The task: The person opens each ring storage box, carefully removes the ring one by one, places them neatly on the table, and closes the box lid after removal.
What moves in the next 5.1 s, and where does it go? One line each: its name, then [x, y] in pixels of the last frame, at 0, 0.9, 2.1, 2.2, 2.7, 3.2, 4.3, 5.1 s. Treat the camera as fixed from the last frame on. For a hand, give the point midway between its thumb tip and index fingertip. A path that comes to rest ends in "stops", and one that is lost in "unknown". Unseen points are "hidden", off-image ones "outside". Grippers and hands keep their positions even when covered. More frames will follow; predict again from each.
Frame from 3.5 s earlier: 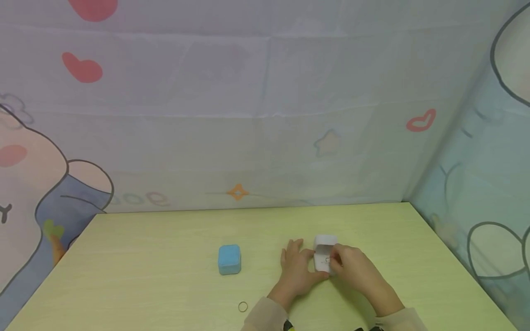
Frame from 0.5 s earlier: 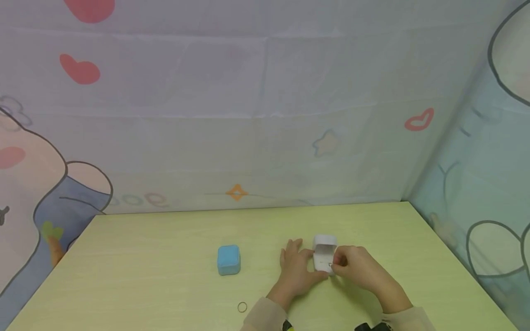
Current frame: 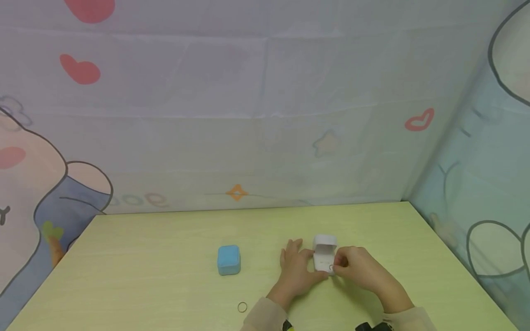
small metal ring: [332, 267] [333, 271] [338, 273] [338, 273] [339, 275] stops

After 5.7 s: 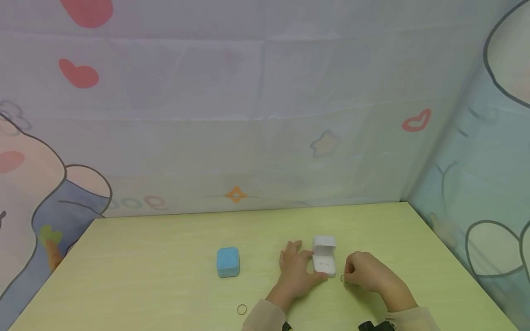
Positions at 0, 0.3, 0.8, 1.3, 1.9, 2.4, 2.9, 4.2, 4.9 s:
right hand: [340, 271] [340, 271] [342, 271] [342, 272] [342, 273] [342, 271] [336, 265] [328, 259] [327, 259]

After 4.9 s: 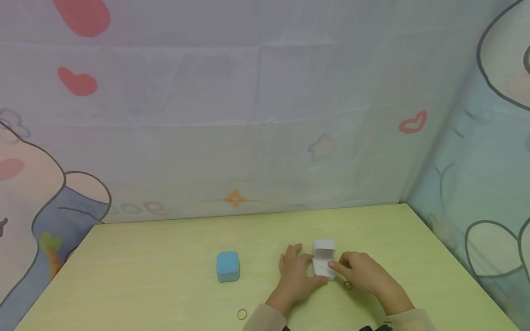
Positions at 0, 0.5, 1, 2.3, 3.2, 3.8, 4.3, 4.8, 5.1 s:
right hand: [327, 262] [324, 259] [321, 256] [323, 247] [323, 238] stops

